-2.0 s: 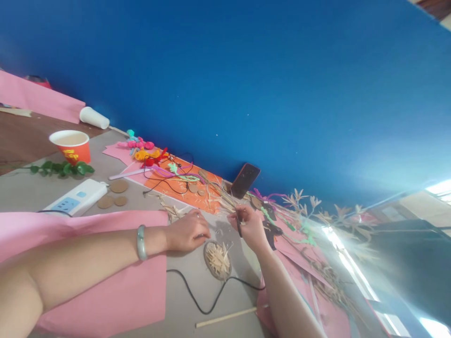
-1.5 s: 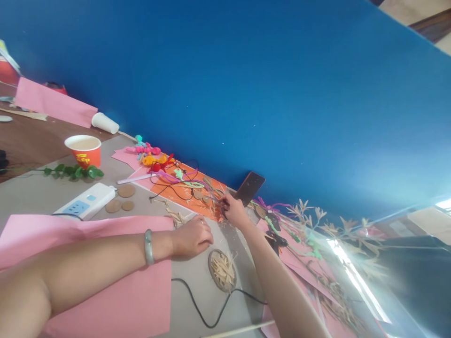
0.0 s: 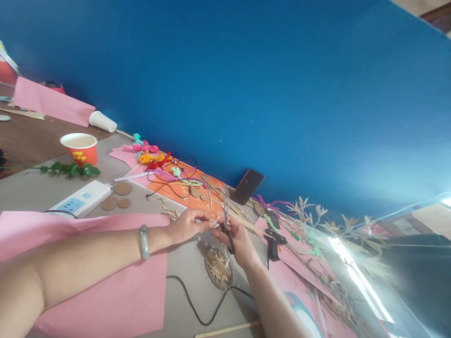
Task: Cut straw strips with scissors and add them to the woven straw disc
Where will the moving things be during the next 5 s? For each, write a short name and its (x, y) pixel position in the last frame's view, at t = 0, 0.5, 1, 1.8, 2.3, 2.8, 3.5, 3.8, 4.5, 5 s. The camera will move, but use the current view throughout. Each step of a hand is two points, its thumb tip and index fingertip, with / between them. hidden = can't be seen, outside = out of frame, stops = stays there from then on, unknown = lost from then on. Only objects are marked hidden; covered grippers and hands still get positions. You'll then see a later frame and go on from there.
black-handled scissors: (227, 223) (226, 228) (223, 229) (233, 223) (229, 227) (226, 235) (221, 237) (220, 234) (219, 234) (218, 231)
thin straw strip: (214, 226) (215, 226) (215, 225) (217, 229) (216, 232) (211, 208) stops
left hand: (215, 225)/(214, 226) (215, 231)/(212, 231) (214, 227)/(213, 232) (217, 233)/(215, 229) (213, 237)/(213, 235) (212, 218)/(210, 221) (212, 217)/(211, 219) (212, 217)/(212, 219) (212, 217)/(211, 219) (210, 216)/(208, 218)
right hand: (214, 236)/(220, 224) (222, 228)/(225, 222) (226, 229)/(225, 225) (218, 229)/(227, 219) (217, 230)/(225, 221) (213, 237)/(221, 225) (208, 240)/(217, 232) (207, 242)/(216, 233) (207, 240)/(216, 233) (209, 238)/(217, 234)

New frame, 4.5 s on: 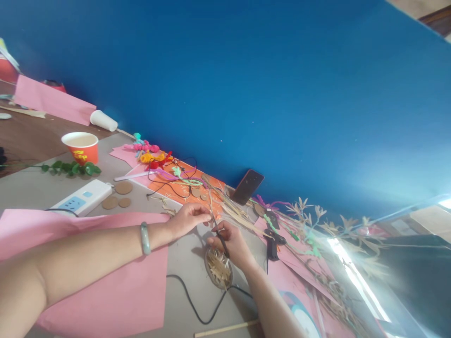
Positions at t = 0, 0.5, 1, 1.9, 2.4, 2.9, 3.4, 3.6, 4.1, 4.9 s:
black-handled scissors: (219, 234) (218, 230) (228, 234) (230, 232) stops
thin straw strip: (211, 207) (211, 207) (211, 210) (212, 215) (211, 216) (211, 215) (210, 217) (210, 217) (209, 216) (214, 221)
right hand: (207, 239)/(216, 233) (209, 238)/(217, 233) (219, 244)/(226, 232) (224, 239)/(230, 228) (225, 239)/(230, 229) (226, 238)/(231, 229) (227, 239)/(232, 231) (227, 239)/(232, 231) (227, 240)/(231, 231) (218, 233)/(227, 222)

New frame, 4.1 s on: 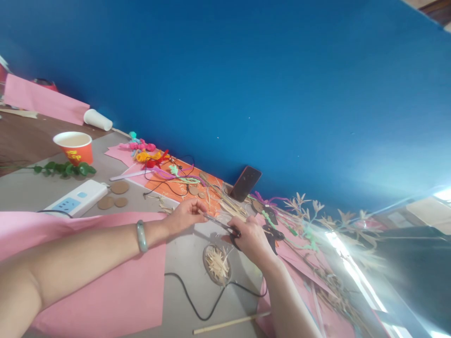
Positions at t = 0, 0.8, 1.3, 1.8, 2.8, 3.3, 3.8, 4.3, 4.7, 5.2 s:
thin straw strip: (206, 214) (211, 219) (214, 222) (209, 206) (209, 205) (209, 207) (209, 207) (209, 210) (209, 211) (210, 214)
left hand: (209, 220)/(205, 211) (211, 223)/(209, 212) (212, 224)/(210, 213) (211, 215)/(211, 219) (209, 215)/(210, 218) (210, 215)/(211, 218) (209, 215)/(205, 216) (209, 218)/(207, 217) stops
right hand: (226, 237)/(229, 228) (215, 230)/(225, 219) (214, 227)/(224, 217) (211, 230)/(220, 219) (208, 234)/(218, 229) (208, 234)/(219, 231) (210, 232)/(221, 225) (208, 237)/(218, 229) stops

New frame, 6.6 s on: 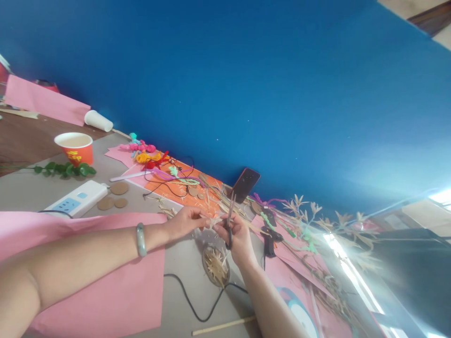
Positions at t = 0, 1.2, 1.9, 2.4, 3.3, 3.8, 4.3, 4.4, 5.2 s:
black-handled scissors: (230, 221) (222, 228) (221, 227) (226, 229) (226, 245) (239, 221) (216, 195) (212, 192) (229, 213)
thin straw strip: (214, 223) (207, 216) (208, 217) (210, 217) (212, 240) hidden hidden hidden hidden
left hand: (212, 222)/(209, 225) (210, 219)/(213, 219) (210, 219)/(213, 219) (210, 217)/(209, 222) (208, 244)/(213, 238) (203, 246)/(209, 246) (202, 243)/(206, 246) (201, 241)/(205, 245) (210, 224)/(213, 225)
right hand: (214, 227)/(223, 219) (215, 238)/(221, 229) (217, 238)/(222, 232) (216, 233)/(226, 230) (228, 256)/(224, 247) (229, 225)/(235, 217) (216, 204)/(217, 199) (214, 203)/(215, 198) (215, 222)/(221, 212)

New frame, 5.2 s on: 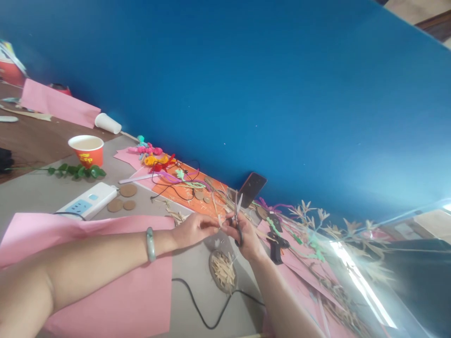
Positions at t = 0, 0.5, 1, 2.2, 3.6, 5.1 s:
black-handled scissors: (237, 219) (234, 226) (232, 228) (227, 235) (235, 235) (224, 235)
right hand: (223, 227)/(228, 217) (222, 234)/(226, 226) (220, 237)/(226, 226) (221, 245)/(227, 235) (221, 238)/(231, 229) (216, 241)/(224, 235)

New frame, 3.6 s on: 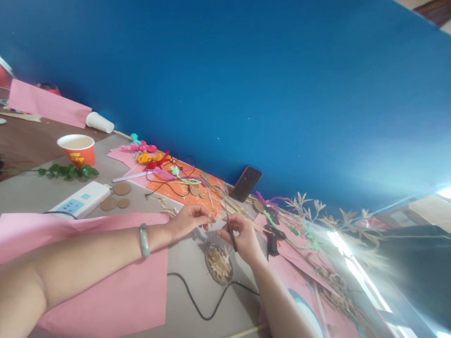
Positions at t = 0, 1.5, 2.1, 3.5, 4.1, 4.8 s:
black-handled scissors: (230, 228) (219, 228) (220, 230) (234, 220) (228, 228) (223, 229)
right hand: (216, 231)/(226, 222) (211, 235)/(219, 229) (209, 235)/(220, 231) (221, 228)/(224, 220) (215, 232)/(224, 222) (217, 238)/(223, 231)

